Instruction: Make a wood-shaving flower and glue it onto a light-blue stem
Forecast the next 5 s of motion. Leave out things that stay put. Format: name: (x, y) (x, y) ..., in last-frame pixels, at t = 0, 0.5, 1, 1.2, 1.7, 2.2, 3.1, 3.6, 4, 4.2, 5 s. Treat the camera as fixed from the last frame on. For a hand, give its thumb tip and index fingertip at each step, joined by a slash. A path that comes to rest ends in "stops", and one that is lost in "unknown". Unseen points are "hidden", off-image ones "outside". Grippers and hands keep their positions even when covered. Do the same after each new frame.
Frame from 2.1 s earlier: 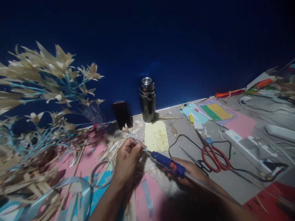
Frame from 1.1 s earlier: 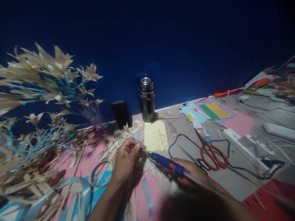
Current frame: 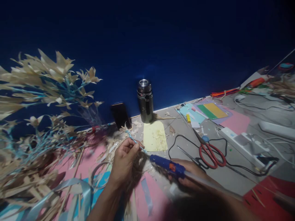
blue hot glue gun: (169, 165) (171, 163) (169, 162) (166, 158) (165, 151) stops
wood-shaving flower with light-blue stem: (130, 136) (130, 136) (124, 138) (127, 139) (136, 142) (137, 142) (138, 144) (138, 148) (139, 150) (139, 149) (135, 139)
left hand: (141, 143)/(138, 148) (141, 144)/(138, 148) (137, 145)/(135, 146) (140, 147)/(138, 148) (149, 152)/(147, 155) (151, 153)/(149, 155) (154, 154)/(150, 156) (151, 155)/(146, 158) (154, 159)/(151, 162) (154, 159)/(150, 160) (147, 148)/(141, 153)
right hand: (178, 179)/(169, 179) (180, 178)/(170, 178) (174, 171)/(170, 165) (172, 163)/(167, 156) (159, 168)/(158, 165) (160, 164)/(158, 165) (160, 163)/(159, 167) (173, 161)/(168, 166) (155, 174)/(152, 182) (157, 170)/(156, 179) (169, 158)/(168, 167)

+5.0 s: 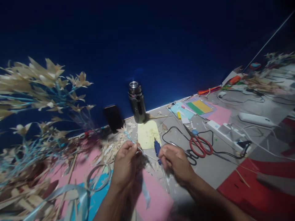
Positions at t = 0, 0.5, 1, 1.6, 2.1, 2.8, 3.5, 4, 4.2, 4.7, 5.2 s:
wood-shaving flower with light-blue stem: (129, 136) (126, 125) (132, 126) (120, 123) (140, 129) (144, 130) (137, 132) (130, 143) (130, 144) (140, 150) (136, 144)
left hand: (140, 143)/(135, 149) (137, 131)/(133, 137) (142, 131)/(138, 136) (133, 129)/(131, 135) (149, 136)/(147, 140) (151, 138)/(147, 142) (146, 146)/(146, 146) (141, 158)/(137, 161) (141, 159)/(139, 161) (147, 162)/(147, 167) (151, 163)/(151, 168)
right hand: (162, 151)/(160, 159) (151, 145)/(152, 150) (150, 148)/(147, 145) (153, 145)/(153, 154) (150, 148)/(150, 152) (150, 147)/(152, 152) (147, 153)/(148, 156) (144, 166)/(146, 171) (144, 164)/(143, 168) (149, 152)/(148, 157) (149, 153)/(149, 157)

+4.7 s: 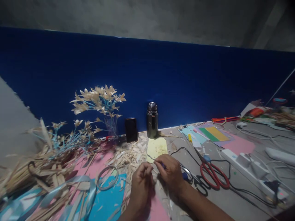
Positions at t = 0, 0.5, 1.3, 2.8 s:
wood-shaving flower with light-blue stem: (149, 157) (146, 150) (148, 149) (129, 160)
left hand: (154, 165)/(153, 173) (157, 169)/(156, 178) (156, 172)/(156, 174) (145, 165)/(143, 167)
right hand: (157, 161)/(155, 165) (157, 162)/(156, 166) (157, 161)/(156, 165) (151, 169)/(150, 173)

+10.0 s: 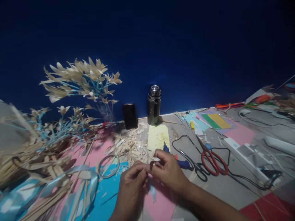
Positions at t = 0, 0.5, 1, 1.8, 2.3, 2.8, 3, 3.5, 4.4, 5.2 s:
wood-shaving flower on bare wire: (155, 160) (154, 172) (157, 161) (159, 169) (144, 175) (131, 180) (137, 171) (178, 135) (161, 149) (163, 139)
short light-blue ribbon strip: (153, 192) (153, 192) (153, 192) (153, 192) (153, 192) (153, 192) (153, 192) (153, 192) (153, 192) (152, 180)
right hand: (148, 167)/(151, 169) (151, 170)/(153, 175) (151, 166)/(157, 173) (168, 155)/(161, 156) outside (147, 203)/(146, 200) (152, 200)/(152, 203) (182, 166)/(181, 167) (166, 182)/(167, 189) (163, 173)/(166, 176)

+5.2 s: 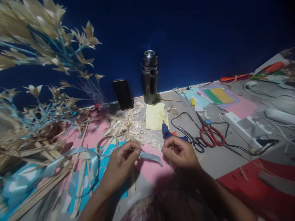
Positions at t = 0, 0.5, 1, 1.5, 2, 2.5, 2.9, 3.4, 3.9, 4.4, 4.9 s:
blue hot glue gun: (168, 134) (168, 134) (168, 134) (168, 134) (168, 134) (168, 134) (168, 134) (168, 136) (176, 127) (162, 155) (162, 156)
wood-shaving flower on bare wire: (161, 118) (149, 137) (142, 137) (135, 133) (130, 132) (131, 130) (131, 130) (135, 130) (132, 129) (139, 132) (138, 133)
short light-blue ribbon strip: (150, 157) (151, 162) (151, 160) (146, 153) (143, 152) (143, 151) (141, 152) (139, 151) (137, 150) (143, 155) (143, 156)
left hand: (141, 149)/(142, 154) (144, 150)/(143, 151) (147, 149)/(145, 153) (144, 145)/(142, 151) (138, 143)/(137, 149) (137, 143)/(137, 149) (139, 143)/(136, 148) (140, 140)/(136, 147) (139, 139)/(136, 146) (143, 143)/(141, 150) (143, 143)/(142, 151)
right hand: (162, 151)/(164, 153) (151, 157)/(149, 154) (150, 154)/(151, 155) (152, 160)/(150, 165) (151, 162)/(148, 165) (151, 164)/(148, 166) (158, 153)/(156, 156) (174, 141)/(171, 134) (180, 135)/(175, 128) (170, 161)/(159, 157) (169, 160)/(162, 158)

